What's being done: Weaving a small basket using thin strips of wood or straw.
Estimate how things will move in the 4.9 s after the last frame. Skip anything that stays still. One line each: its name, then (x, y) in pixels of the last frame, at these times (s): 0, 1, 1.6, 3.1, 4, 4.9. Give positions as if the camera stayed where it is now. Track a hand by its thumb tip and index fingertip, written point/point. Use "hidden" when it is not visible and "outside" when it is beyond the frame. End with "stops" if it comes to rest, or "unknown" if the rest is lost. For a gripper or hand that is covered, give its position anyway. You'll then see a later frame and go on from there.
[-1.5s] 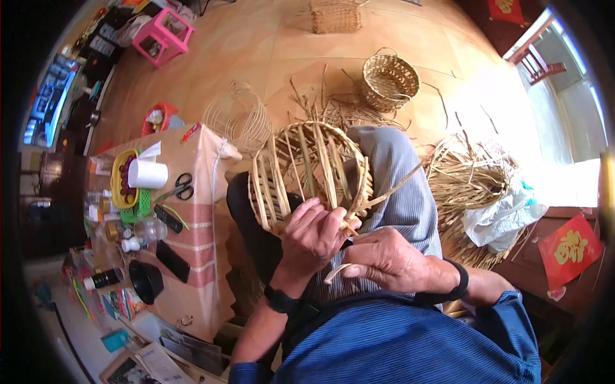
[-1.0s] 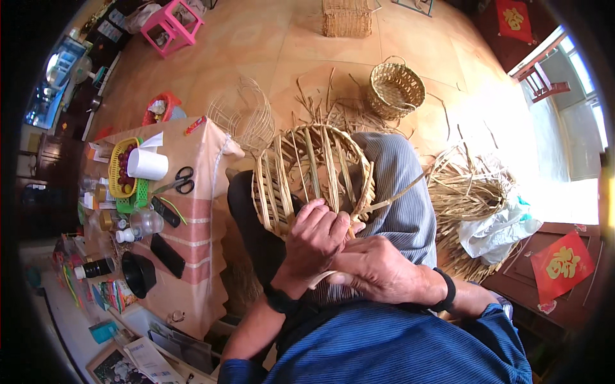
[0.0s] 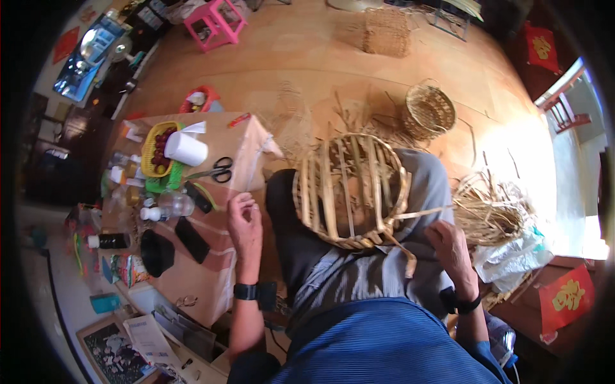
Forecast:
black-handled scissors: (214, 172) (222, 179) (446, 207) (432, 227) (408, 220) (414, 226)
thin straw strip end: (423, 212) (423, 212) hidden (350, 171) (375, 188) hidden
left hand: (256, 205)/(249, 196) (237, 193)/(237, 189) (404, 270)/(418, 267) (381, 185)/(370, 179) (398, 195)/(387, 189) (388, 168)/(392, 148)
right hand: (432, 231)/(436, 233) (431, 234)/(432, 235) (451, 225)/(417, 189) (416, 259)/(426, 228) (403, 249)/(410, 217) (405, 256)/(414, 222)

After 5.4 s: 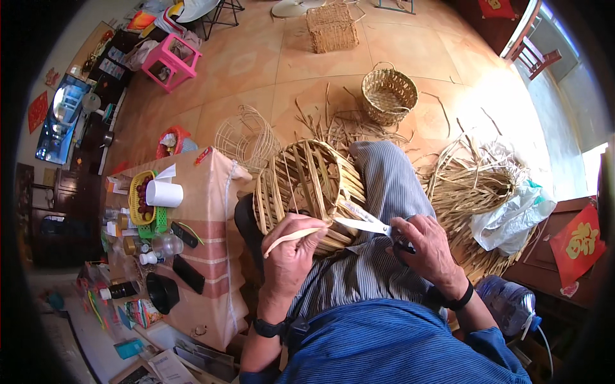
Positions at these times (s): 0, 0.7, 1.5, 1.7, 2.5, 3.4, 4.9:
black-handled scissors: (382, 229) (357, 226) (371, 222) (379, 220) (214, 220) (196, 213) (196, 213)
short wide straw strip end: (293, 235) (317, 232) (222, 150) hidden hidden hidden hidden
left hand: (327, 228)/(321, 223) (331, 218)/(327, 214) (264, 134)/(251, 132) (305, 163)/(283, 142) (212, 221)/(222, 223) (228, 230)/(216, 223) (276, 245)/(273, 238)
right hand: (392, 252)/(393, 222) (374, 237)/(363, 216) (367, 246)/(371, 217) (379, 241)/(380, 214) (332, 254)/(322, 243) outside (374, 168)/(366, 151)

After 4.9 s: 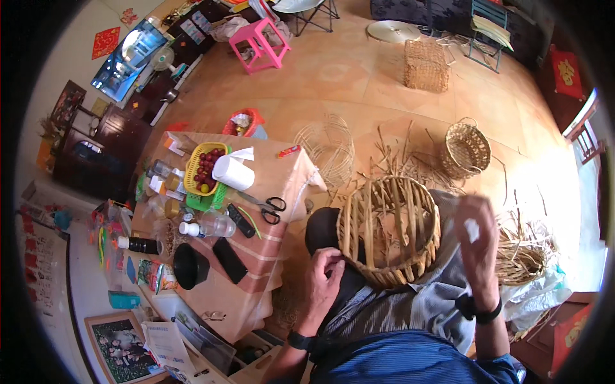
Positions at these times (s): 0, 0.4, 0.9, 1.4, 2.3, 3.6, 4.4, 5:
partly woven round basket: (388, 230) (391, 226) (394, 226) (404, 233) (391, 237) (380, 247) (383, 249) (385, 239)
long flat straw strip: hidden hidden hidden hidden hidden (470, 247) (466, 243) (483, 248)
left hand: (336, 262)/(335, 255) (338, 258)/(337, 250) (364, 274)/(370, 269) (383, 285)/(387, 281) (334, 252)/(331, 245) (330, 248)/(318, 238) (333, 250)/(321, 241) (322, 237)/(319, 228)
right hand: (459, 222)/(460, 206) (412, 286)/(410, 265) (426, 274)/(418, 264) (439, 282)/(433, 272) (493, 266)/(493, 264) (450, 273)/(453, 275) (452, 274)/(451, 274) (476, 265)/(473, 271)

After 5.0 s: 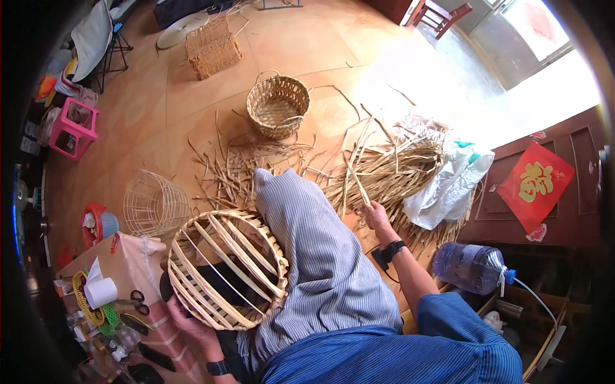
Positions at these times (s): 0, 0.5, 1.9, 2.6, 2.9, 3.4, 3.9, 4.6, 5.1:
long flat straw strip: (358, 182) (353, 201) (314, 321) (350, 290) (340, 290) (290, 326) (275, 327) (297, 335) (301, 332)
left hand: (186, 299)/(180, 291) (174, 308)/(174, 303) (259, 344)/(253, 344) (276, 336)/(269, 336) (270, 331)/(274, 333) (258, 320)/(269, 321) (262, 319)/(276, 315) (270, 314)/(277, 309) (257, 317)/(274, 316)
right hand: (364, 202)/(364, 209) (353, 225)/(340, 225) (323, 322)/(329, 316) (288, 347)/(291, 334) (280, 338)/(287, 328) (301, 332)/(308, 325) (286, 345)/(289, 339) (266, 330)/(265, 323) (249, 304)/(250, 301)

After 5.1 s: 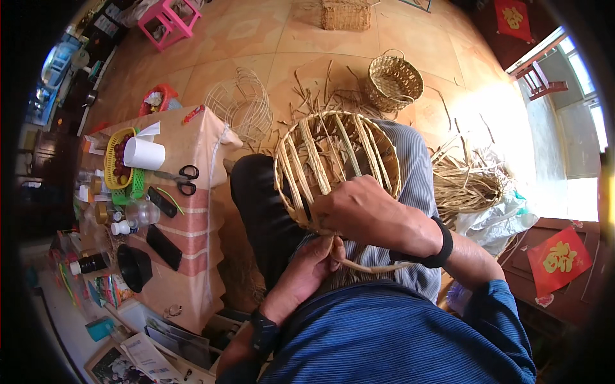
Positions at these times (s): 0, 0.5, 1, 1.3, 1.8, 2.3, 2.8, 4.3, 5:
long flat straw strip: (365, 268) (361, 268) (352, 268) (348, 267) (350, 232) (345, 220) (359, 225) (316, 166) (309, 172)
left hand: (328, 237)/(341, 245) (329, 242)/(338, 246) (328, 243)/(332, 243) (311, 254)/(313, 230) (329, 234)/(334, 216) (328, 239)/(326, 221) (336, 242)/(336, 223) (340, 239)/(341, 227) (339, 239)/(340, 221)
right hand: (334, 218)/(334, 217) (340, 226)/(342, 224) (352, 231)/(352, 227) (356, 230)/(354, 224) (359, 240)/(361, 227) (369, 222)/(372, 212) (383, 224)/(383, 217) (324, 173)/(326, 176) (358, 197)/(361, 185)

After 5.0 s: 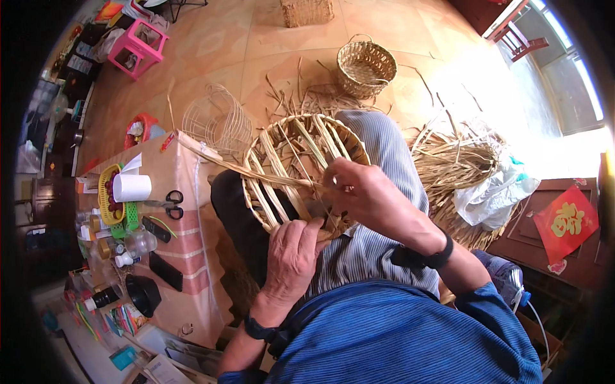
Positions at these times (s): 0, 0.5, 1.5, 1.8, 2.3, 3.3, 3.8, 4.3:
long flat straw strip: (279, 180) (329, 211) (377, 192) (401, 172) (419, 187) (409, 191) (416, 190) (395, 196)
left hand: (323, 241)/(319, 223) (322, 244)/(319, 220) (313, 229)/(309, 217) (318, 231)/(312, 218) (324, 249)/(319, 227) (317, 243)/(314, 226) (333, 250)/(336, 215) (335, 243)/(343, 211)
right hand: (331, 197)/(333, 184) (360, 234)/(370, 228) (402, 186)/(404, 205) (435, 167)/(425, 175) (456, 164)/(451, 164) (446, 167)/(441, 165) (462, 162)/(458, 155) (391, 189)/(389, 197)

